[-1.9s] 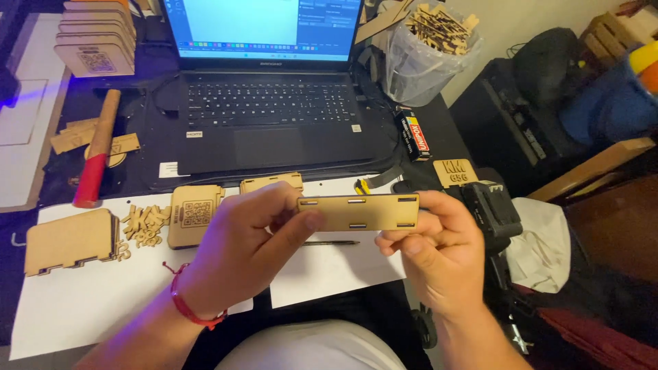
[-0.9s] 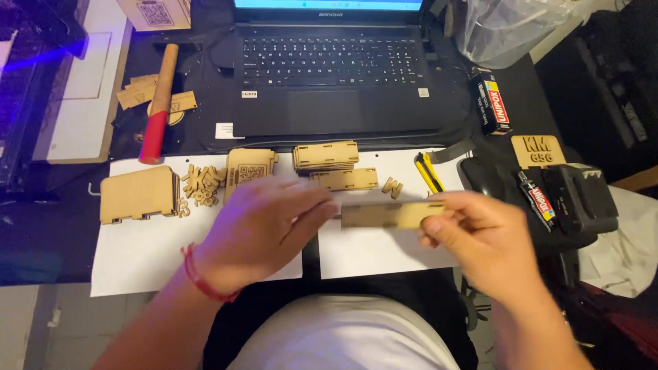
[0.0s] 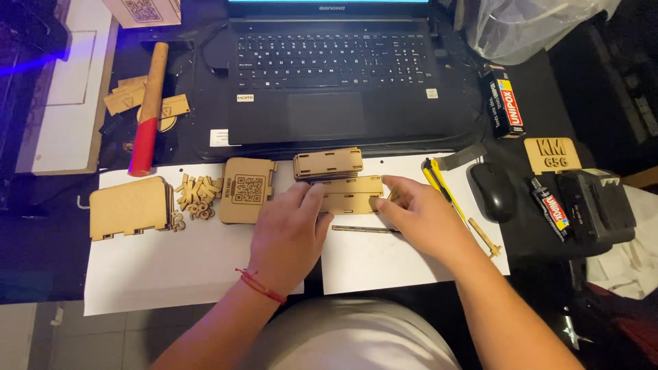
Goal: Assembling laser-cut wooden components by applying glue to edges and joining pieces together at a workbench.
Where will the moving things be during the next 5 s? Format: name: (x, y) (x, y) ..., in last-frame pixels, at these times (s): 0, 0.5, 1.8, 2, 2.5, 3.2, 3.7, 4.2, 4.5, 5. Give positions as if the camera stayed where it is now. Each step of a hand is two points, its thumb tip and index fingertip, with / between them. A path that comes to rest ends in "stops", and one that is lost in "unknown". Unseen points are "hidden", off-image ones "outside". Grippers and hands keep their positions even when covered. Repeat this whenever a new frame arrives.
slotted wooden strip: (345, 202) (345, 202) (351, 200) (349, 198) (348, 188) (333, 157) stops
slotted wooden strip: (349, 185) (347, 187) (350, 197) (348, 195) (347, 185) (333, 168) hidden hidden hidden hidden
left hand: (328, 215)/(324, 186) (333, 217)/(325, 193) (327, 212)/(333, 191) (324, 213)/(329, 189) (322, 204)/(327, 179) (314, 176)/(309, 152) (311, 184)/(305, 148) (394, 212)/(407, 197) (398, 215)/(403, 207) (117, 215)/(140, 199)
right hand: (379, 204)/(383, 183) (366, 205)/(372, 178) (374, 211)/(370, 190) (377, 208)/(374, 186) (376, 199)/(372, 183) (362, 175)/(368, 144) (447, 160)/(447, 128) (458, 230)/(449, 211) (446, 221)/(440, 205) (435, 267)/(429, 249)

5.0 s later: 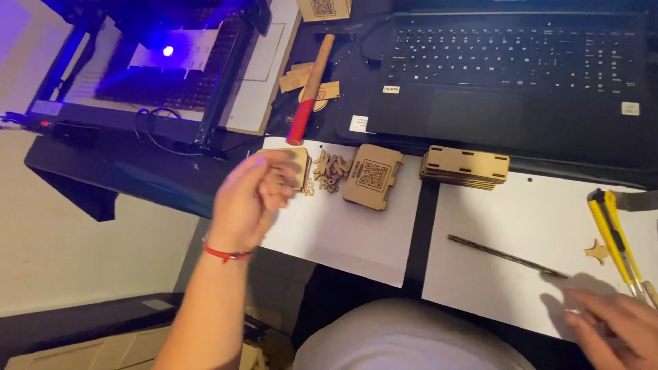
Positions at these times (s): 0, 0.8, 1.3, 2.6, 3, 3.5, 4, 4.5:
plain wooden panel with tabs: (292, 166) (292, 166) (275, 168) (448, 257) (480, 248) (474, 248) stops
dark pencil: (507, 256) (507, 256) (501, 252) (549, 247) stops
left hand: (274, 166)/(291, 158) (289, 169)/(306, 155) (271, 192)/(279, 151) (442, 295)/(461, 234) (479, 280)/(498, 234) (481, 266)/(481, 264) (577, 274)/(544, 267) (609, 242)/(605, 233)
right hand: (568, 317)/(565, 293) (528, 330)/(524, 305) (520, 268)/(516, 248) (616, 278)/(612, 262) outside outside outside outside

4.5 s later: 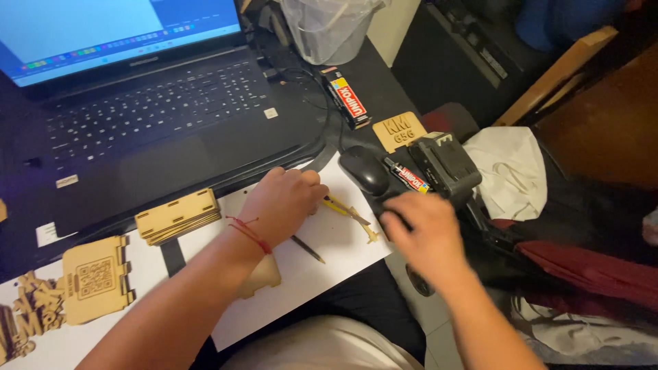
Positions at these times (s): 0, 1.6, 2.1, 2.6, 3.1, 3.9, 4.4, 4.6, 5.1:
wooden KM 656 plaque: (400, 132) (401, 128) (357, 180) (308, 266) (318, 261) (310, 221) (317, 220) stops
right hand: (384, 214)/(381, 208) (408, 144)/(392, 111) (377, 193)/(347, 155) (311, 273)/(269, 242) (316, 288)/(289, 225) (320, 219)/(302, 185) outside outside (346, 25)/(348, 5)

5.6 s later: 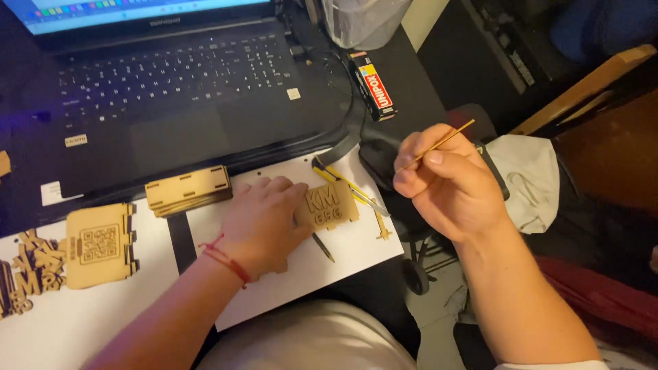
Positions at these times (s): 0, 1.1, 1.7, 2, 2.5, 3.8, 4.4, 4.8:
wooden KM 656 plaque: (325, 207) (337, 197) (338, 197) (340, 198) (342, 197) (340, 204) (341, 210) (340, 211)
thin wooden stick: (444, 140) (356, 255) (358, 259) (367, 260) (375, 250) (369, 253) (398, 244) (392, 247)
left hand: (305, 225)/(305, 200) (287, 237)/(298, 204) (289, 236)/(301, 202) (289, 235)/(302, 200) (292, 232)/(305, 194) (288, 244)/(301, 209) stops
right hand: (427, 160)/(422, 155) (344, 246)/(341, 243) (343, 248)/(341, 244) (348, 248)/(348, 242) (363, 248)/(365, 237) (353, 248)/(357, 243) (383, 242)/(390, 235) (376, 243)/(381, 236)

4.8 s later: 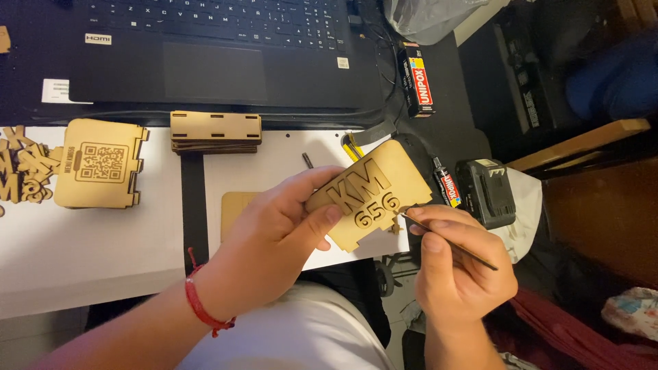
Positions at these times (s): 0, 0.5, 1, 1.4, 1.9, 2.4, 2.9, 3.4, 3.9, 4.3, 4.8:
thin wooden stick: (448, 241) (437, 236) (433, 235) (426, 241) (426, 248) (441, 250) (423, 240) (414, 246) (428, 244) (415, 242) (412, 243)
left hand: (336, 210)/(351, 180) (334, 217)/(350, 185) (333, 218)/(350, 185) (336, 217)/(350, 184) (339, 214)/(354, 184) (337, 217)/(353, 186) (336, 221)/(351, 185) (336, 220)/(351, 184) (340, 223)/(352, 183) (344, 231)/(356, 195) (343, 232)/(356, 198)
right hand: (433, 233)/(437, 227) (420, 225)/(423, 220) (416, 226)/(420, 220) (412, 232)/(420, 225) (412, 234)/(419, 229) (425, 244)/(430, 236) (405, 231)/(408, 227) (395, 232)/(401, 226) (411, 234)/(420, 228) (399, 228)/(404, 225) (393, 232)/(399, 228)

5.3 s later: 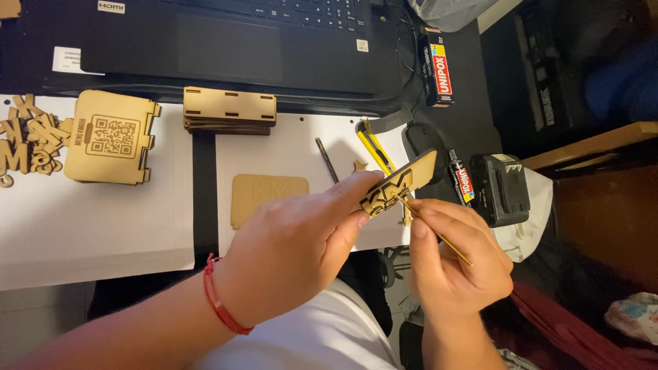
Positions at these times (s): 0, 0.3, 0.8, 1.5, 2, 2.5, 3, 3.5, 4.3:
wooden KM 656 plaque: (389, 189) (376, 186) (381, 199) (370, 226) (369, 220) (365, 229) (364, 231) (363, 227) (359, 227)
thin wooden stick: (437, 233) (468, 221) (479, 216) (449, 232) (434, 252) (443, 258) (440, 262) (439, 260) (430, 268)
left hand: (357, 220)/(375, 183) (351, 213)/(363, 172) (347, 215)/(365, 177) (340, 210)/(368, 176) (340, 239)/(357, 153) (339, 248)/(359, 163) (333, 247)/(355, 168) (327, 246)/(356, 171) (351, 247)/(349, 155)
right hand: (419, 216)/(424, 213) (457, 217)/(457, 212) (480, 217)/(466, 217) (440, 236)/(410, 242) (416, 251)/(393, 243) (426, 253)/(405, 246) (422, 255)/(403, 249) (422, 252)/(401, 247) (416, 258)/(398, 250)

